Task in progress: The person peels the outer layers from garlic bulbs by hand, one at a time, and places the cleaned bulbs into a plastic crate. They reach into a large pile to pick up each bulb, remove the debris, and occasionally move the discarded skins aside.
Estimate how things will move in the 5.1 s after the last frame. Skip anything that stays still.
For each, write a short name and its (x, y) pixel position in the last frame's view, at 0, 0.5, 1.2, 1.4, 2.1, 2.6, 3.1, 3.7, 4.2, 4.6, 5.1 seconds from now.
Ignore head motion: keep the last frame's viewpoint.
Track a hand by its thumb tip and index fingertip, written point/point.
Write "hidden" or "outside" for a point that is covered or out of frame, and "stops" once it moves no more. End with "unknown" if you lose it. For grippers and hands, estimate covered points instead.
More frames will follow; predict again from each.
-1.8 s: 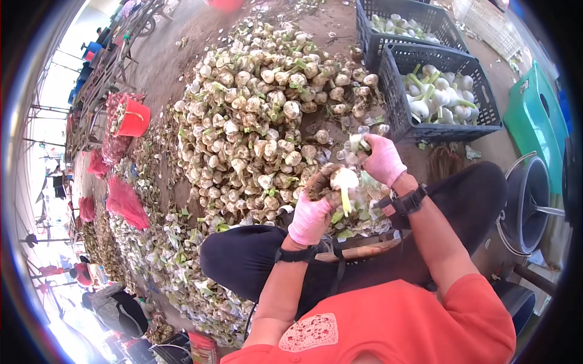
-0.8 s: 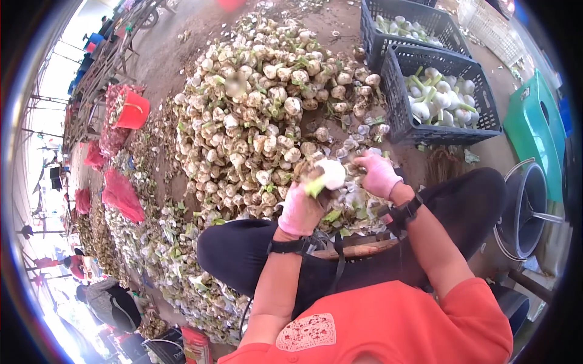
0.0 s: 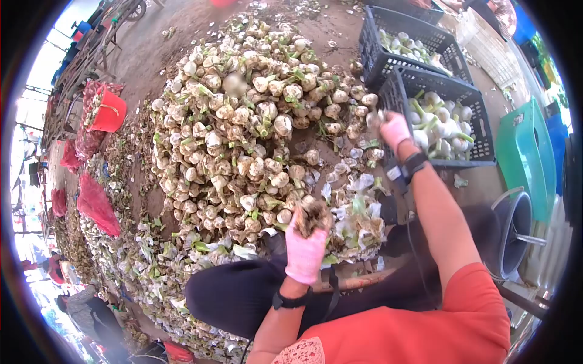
garlic bulb with green stem: hidden (309, 177) (303, 212) (309, 209) (316, 207) (341, 213) (331, 215) (338, 225) (335, 222) (340, 229) (336, 217)
left hand: (325, 221)/(322, 206) (313, 212)/(294, 191) (308, 218)/(295, 199) (312, 218)/(302, 199) (313, 210)/(310, 195) (342, 233)/(339, 206) (336, 226)/(332, 203) (330, 228)/(329, 208) (338, 236)/(333, 206) (335, 233)/(333, 211) (343, 229)/(329, 199)
right hand: (375, 120)/(380, 112) (324, 162)/(320, 155) (312, 206)/(303, 196) (327, 203)/(316, 197) (335, 206)/(329, 199) (355, 187)/(351, 173) (356, 213)/(345, 198) (358, 214)/(354, 199) (362, 221)/(351, 205) (361, 223)/(360, 207) (360, 222)/(352, 185)

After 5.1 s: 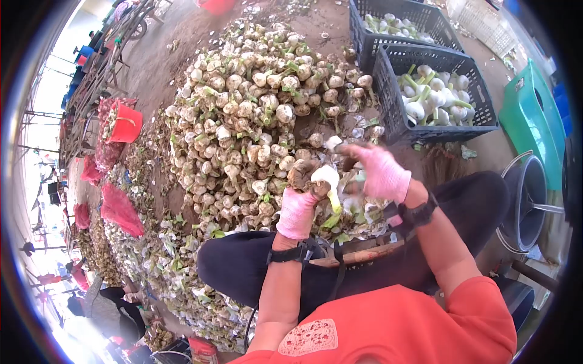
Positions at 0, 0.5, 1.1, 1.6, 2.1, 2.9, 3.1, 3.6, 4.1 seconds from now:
garlic bulb with green stem: (325, 177) (391, 38) hidden hidden hidden hidden hidden hidden hidden
small dirty garlic bulb: hidden (372, 125) (366, 135) (319, 151) (315, 172) (201, 120) hidden hidden hidden
garlic bulb with long green stem: hidden hidden hidden hidden hidden hidden hidden (332, 120) (286, 159)
left hand: (329, 185)/(319, 164) (322, 181)/(313, 166) (332, 176)/(324, 165) (320, 179)/(305, 164) (309, 183)/(296, 171) (298, 185)/(277, 174) (294, 185)/(285, 174) (310, 179)/(302, 168) (293, 173)/(275, 153)
right hand: (353, 185)/(341, 150) (378, 64)/(371, 59) (371, 138)/(367, 132) (322, 149)/(316, 145) (318, 192)/(309, 176) (205, 121)/(203, 119) (317, 169)/(322, 169) (337, 129)/(331, 119) (297, 162)/(288, 158)

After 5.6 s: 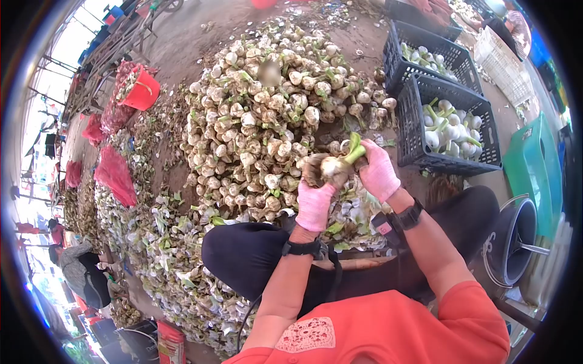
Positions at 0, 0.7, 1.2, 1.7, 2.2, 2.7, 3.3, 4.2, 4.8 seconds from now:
garlic bulb with long green stem: (332, 167) (348, 170) (352, 183) (350, 181) (361, 197) (347, 187) hidden hidden hidden
garlic bulb with green stem: (335, 147) (335, 147) (335, 147) (335, 147) (335, 147) (335, 147) (337, 145) (327, 160) (329, 162)
left hand: (344, 176)/(330, 156) (350, 179)/(346, 161) (345, 182)/(353, 174) (360, 191)/(345, 160) (370, 201)/(357, 171) (350, 192)/(339, 169) (352, 197)/(344, 177) (334, 169)/(312, 151) (309, 163)/(316, 148)
right hand: (358, 160)/(352, 145) (365, 170)/(357, 155) (366, 171)/(364, 161) (369, 176)/(360, 165) (365, 178)/(359, 171) (350, 214)/(341, 182) (339, 140)/(339, 131) (330, 145)/(319, 140) (342, 158)/(331, 145)

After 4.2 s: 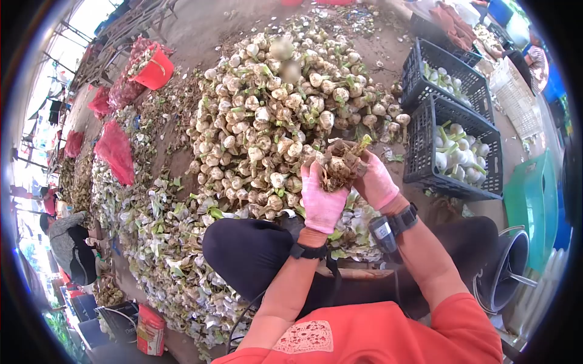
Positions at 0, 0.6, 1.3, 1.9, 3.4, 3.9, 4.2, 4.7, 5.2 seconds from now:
garlic bulb with green stem: (341, 167) (343, 171) (348, 176) (371, 184) (454, 144) hidden hidden hidden hidden
garlic bulb with thick green stem: (328, 165) (328, 165) (328, 165) (328, 165) (328, 165) (322, 157) (318, 153) (348, 161) (354, 169)
left hand: (348, 178)/(329, 157) (326, 168)/(333, 155) (339, 171)/(341, 167) (367, 204)/(366, 170) (375, 207)/(374, 193) (357, 195)/(352, 179) (360, 198)/(353, 178) (342, 182)/(332, 163) (349, 174)/(347, 163)
right hand: (349, 154)/(338, 146) (359, 169)/(350, 154) (380, 185)/(369, 169) (389, 177)/(389, 151) (437, 157)/(434, 145) (306, 159)/(306, 144) (319, 168)/(325, 153) (360, 166)/(344, 160) (360, 163)/(357, 150)

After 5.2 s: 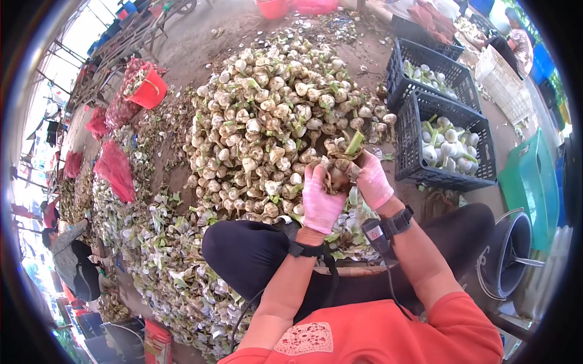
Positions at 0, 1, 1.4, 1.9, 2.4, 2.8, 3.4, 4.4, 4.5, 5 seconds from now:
garlic bulb with thick green stem: (339, 167) (349, 171) (343, 170) (366, 180) (361, 173) (365, 187) (360, 185) (359, 180) (383, 155) (425, 102)
left hand: (334, 172)/(331, 162) (330, 169)/(344, 165) (343, 181)/(338, 165) (353, 196)/(348, 169) (351, 184)/(348, 168) (344, 179)/(354, 174) (360, 194)/(352, 166) (330, 170)/(337, 161) (326, 170)/(319, 161) (331, 181)/(316, 165)
right hand: (342, 160)/(339, 149) (366, 170)/(358, 159) (363, 174)/(360, 159) (377, 172)/(373, 155) (371, 177)/(367, 169) (372, 175)/(373, 165) (371, 184)/(365, 179) (361, 187)/(353, 176) (392, 158)/(384, 153) (348, 171)/(340, 160)

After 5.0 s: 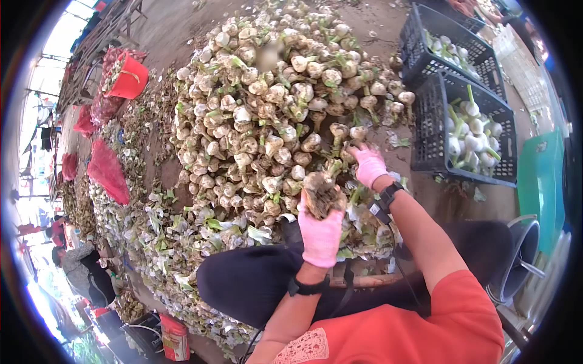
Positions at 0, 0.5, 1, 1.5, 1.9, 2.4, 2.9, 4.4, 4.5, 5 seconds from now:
garlic bulb with short stem: (350, 154) (336, 179) (347, 204) (348, 213) (354, 202) (375, 213) (374, 211) hidden hidden hidden
dirty garlic bulb: (358, 133) (358, 133) (358, 133) (358, 133) (358, 133) (358, 133) (358, 133) (358, 133) (358, 133) (362, 169)
left hand: (341, 202)/(323, 179) (333, 202)/(320, 177) (354, 214)/(346, 194) (348, 211)/(347, 188) (360, 213)/(353, 191) (375, 229)/(369, 194) (376, 224)/(369, 192) (364, 210)/(360, 192) (372, 211)/(367, 193) (360, 211)/(350, 190)
right hand: (360, 165)/(350, 151) (346, 173)/(336, 163) (350, 184)/(343, 170) (367, 195)/(359, 182) (373, 199)/(367, 185) (393, 188)/(391, 168) (397, 210)/(392, 195) (435, 145)/(432, 139) (395, 142)/(394, 137) (361, 169)/(360, 158)

